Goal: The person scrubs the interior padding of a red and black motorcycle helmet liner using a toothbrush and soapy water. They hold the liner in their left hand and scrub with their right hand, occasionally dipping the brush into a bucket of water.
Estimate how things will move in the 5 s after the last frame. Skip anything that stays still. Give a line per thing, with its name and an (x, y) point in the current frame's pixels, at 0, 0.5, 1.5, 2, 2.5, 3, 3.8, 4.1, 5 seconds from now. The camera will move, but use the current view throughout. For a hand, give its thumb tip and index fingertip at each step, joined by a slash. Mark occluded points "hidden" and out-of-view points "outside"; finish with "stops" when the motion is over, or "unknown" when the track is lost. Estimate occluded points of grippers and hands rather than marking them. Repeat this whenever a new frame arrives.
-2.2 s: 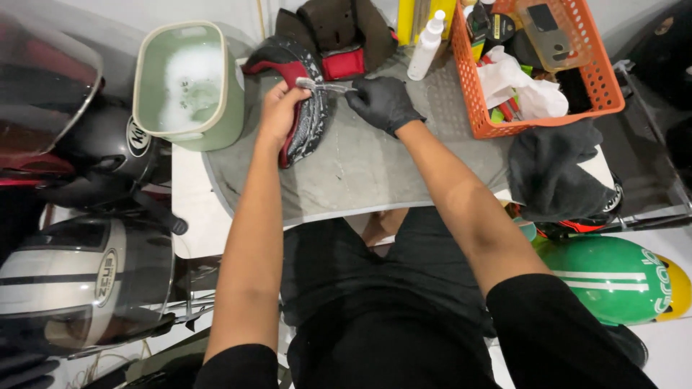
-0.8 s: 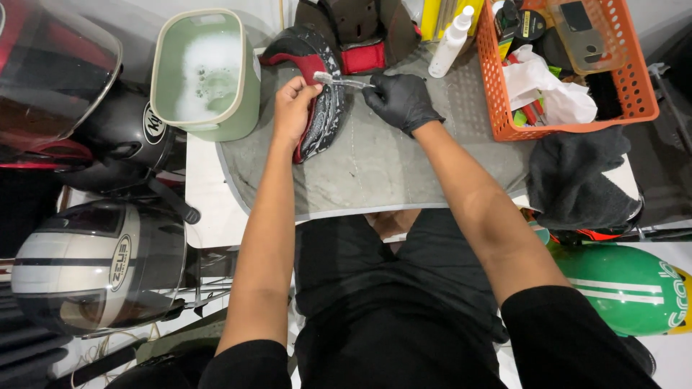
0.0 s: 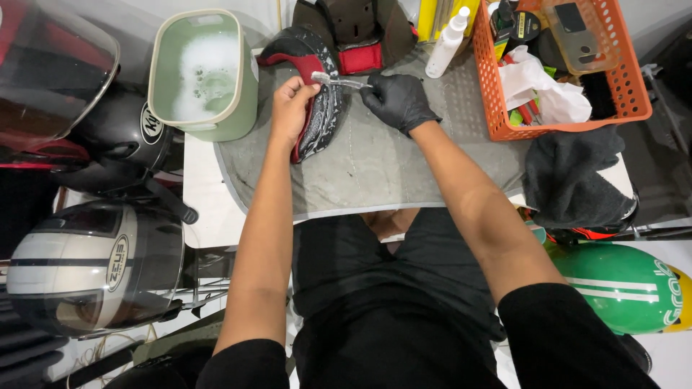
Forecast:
red and black curved helmet liner pad: (320, 81) (320, 82) (320, 81) (320, 81) (322, 79) (319, 85) outside outside outside
clear plastic toothbrush: (348, 82) (348, 82) (349, 82) (349, 83) (350, 82) (352, 83) (378, 10) (369, 21) (380, 3)
left hand: (317, 86)/(306, 97) (317, 86)/(304, 98) (317, 86)/(305, 98) (317, 87)/(312, 93) (318, 86)/(312, 94) (320, 93)/(319, 83) outside outside outside
right hand: (364, 91)/(372, 92) (364, 90)/(371, 93) (364, 90)/(371, 93) (364, 90)/(375, 92) (364, 89)/(376, 91) (365, 91)/(371, 83) (394, 4)/(394, 3) (387, 20)/(383, 10) (402, 2)/outside

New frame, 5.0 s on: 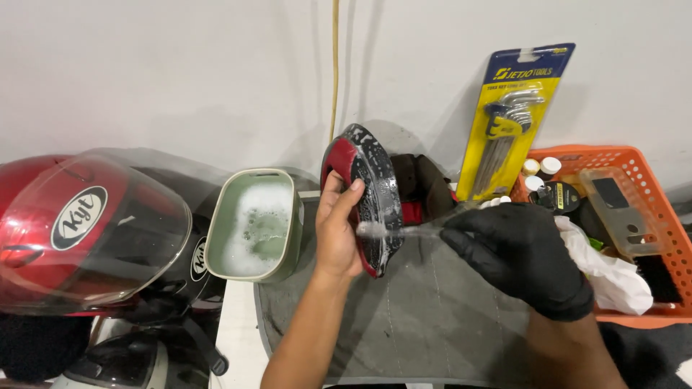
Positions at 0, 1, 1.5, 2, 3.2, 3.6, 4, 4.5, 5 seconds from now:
red and black curved helmet liner pad: (368, 186) (391, 178) (375, 176) (366, 178) (360, 193) (350, 193) (347, 193) (345, 190) (352, 183)
clear plastic toothbrush: (427, 230) (443, 259) (433, 248) (438, 236) (449, 245) (440, 245) (440, 252) (433, 248) (435, 255)
left hand: (360, 183)/(357, 166) (349, 195)/(388, 176) (373, 205)/(368, 169) (360, 203)/(352, 159) (347, 200)/(343, 158) (338, 200)/(333, 166) (333, 199)/(326, 159) (331, 201)/(322, 162) (346, 205)/(334, 165)
right hand: (449, 235)/(447, 229) (459, 258)/(464, 259) (458, 249)/(456, 246) (474, 245)/(471, 235) (470, 245)/(472, 240) (472, 250)/(470, 240) (465, 254)/(467, 245) (461, 248)/(462, 244) (459, 253)/(462, 254)

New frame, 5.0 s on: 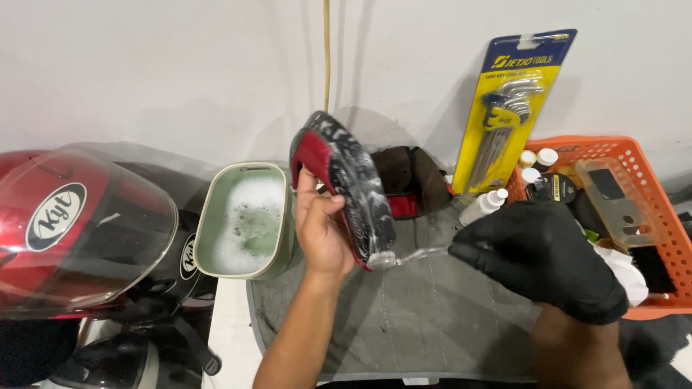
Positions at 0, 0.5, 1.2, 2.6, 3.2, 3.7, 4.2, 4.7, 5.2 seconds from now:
red and black curved helmet liner pad: (346, 177) (386, 177) (197, 200) (352, 170) (351, 169) (350, 168) (344, 167) (340, 168) (339, 164)
clear plastic toothbrush: (432, 252) (451, 197) (294, 209) (414, 201) (408, 228) (403, 242) (401, 230) (403, 206) (393, 222)
left hand: (339, 200)/(327, 158) (367, 227)/(381, 189) (197, 251)/(173, 182) (336, 215)/(349, 166) (309, 183)/(345, 167) (298, 183)/(336, 158) (288, 180)/(338, 171) (286, 175)/(333, 158) (283, 172)/(328, 145)
right hand: (457, 249)/(461, 250) (490, 203)/(492, 197) (308, 213)/(303, 204) (448, 206)/(444, 190) (434, 233)/(441, 234) (424, 243)/(417, 239) (425, 236)/(455, 248) (438, 214)/(435, 204) (425, 228)/(420, 218)

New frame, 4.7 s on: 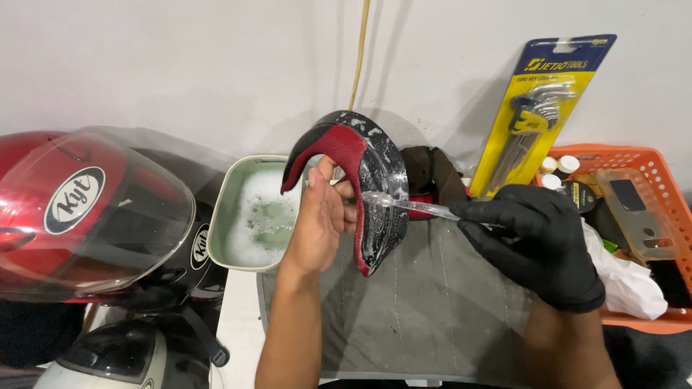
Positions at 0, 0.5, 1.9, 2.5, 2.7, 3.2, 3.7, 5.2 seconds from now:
red and black curved helmet liner pad: (368, 168) (366, 163) (371, 168) (388, 173) (391, 167) (385, 168) (377, 177) (393, 174)
clear plastic toothbrush: (430, 210) (421, 226) (444, 210) (439, 213) (442, 215) (445, 246) (441, 251) (460, 226)
left hand: (314, 172)/(359, 156) (311, 169)/(354, 144) (351, 193)/(359, 158) (352, 196)/(373, 163) (357, 197)/(367, 162) (364, 210)/(370, 163) (370, 222)/(369, 167) (383, 248)/(381, 174)
right hand: (467, 220)/(465, 209) (452, 232)/(450, 223) (475, 220)/(485, 221) (470, 227)/(467, 217) (478, 234)/(477, 218) (484, 255)/(475, 238) (487, 257)/(496, 255) (506, 241)/(504, 230)

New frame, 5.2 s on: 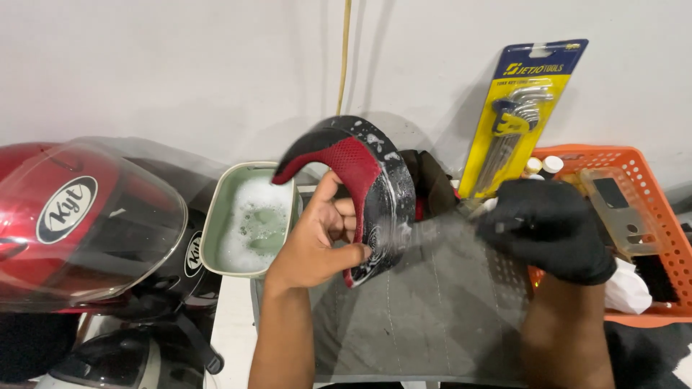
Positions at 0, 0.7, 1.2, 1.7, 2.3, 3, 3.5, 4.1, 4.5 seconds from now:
red and black curved helmet liner pad: (379, 176) (356, 178) (341, 177) (334, 174) (384, 183) (387, 194) (380, 190) (383, 201) (393, 209)
clear plastic toothbrush: (446, 225) (445, 204) (429, 238) (430, 232) (458, 222) (472, 221) (467, 210) (480, 179) (474, 215)
left hand: (372, 248)/(369, 176) (357, 235)/(348, 166) (346, 213)/(320, 145) (342, 220)/(318, 148) (382, 234)/(387, 200) (370, 248)/(386, 219) (363, 250)/(377, 230) (370, 262)/(395, 206) (366, 274)/(405, 221)
right hand: (490, 239)/(488, 228) (481, 214)/(488, 206) (468, 246)/(468, 240) (471, 244)/(474, 244) (497, 223)/(497, 211) (503, 229)/(502, 211) (502, 221)/(496, 200) (510, 195)/(512, 176) (504, 216)/(500, 203)

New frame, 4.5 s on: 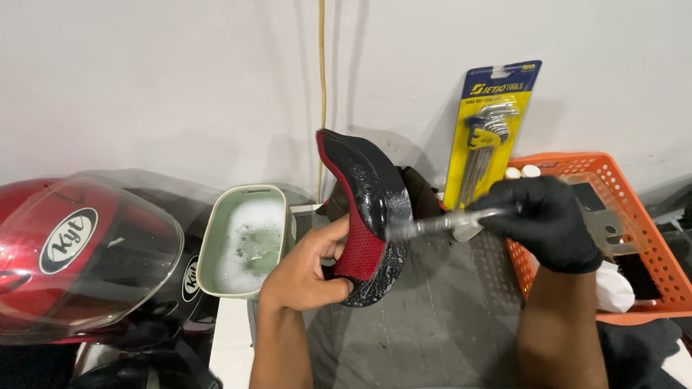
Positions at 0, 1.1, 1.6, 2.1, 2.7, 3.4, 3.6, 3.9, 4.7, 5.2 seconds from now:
red and black curved helmet liner pad: (373, 218) (383, 234) (259, 199) (251, 192) (274, 188) (345, 195) (360, 202) (358, 204) (344, 200) (342, 202)
clear plastic toothbrush: (452, 220) (449, 226) (368, 221) hidden hidden (471, 191) (460, 188) (453, 210) (431, 171) (428, 179)
left hand: (352, 280)/(385, 229) (347, 287)/(387, 254) (277, 271)/(250, 195) (258, 236)/(241, 186) (288, 232)/(273, 182) (337, 242)/(350, 199) (357, 256)/(368, 204) (356, 253)/(361, 194) (347, 227)/(344, 179) (345, 227)/(342, 179)
right hand: (479, 220)/(475, 208) (480, 231)/(478, 221) (386, 229)/(380, 217) (274, 230)/(264, 209) (305, 236)/(307, 204) (536, 171)/(515, 174) (481, 164)/(490, 177) (508, 196)/(490, 195) (485, 173)/(474, 165) (480, 175)/(468, 168)

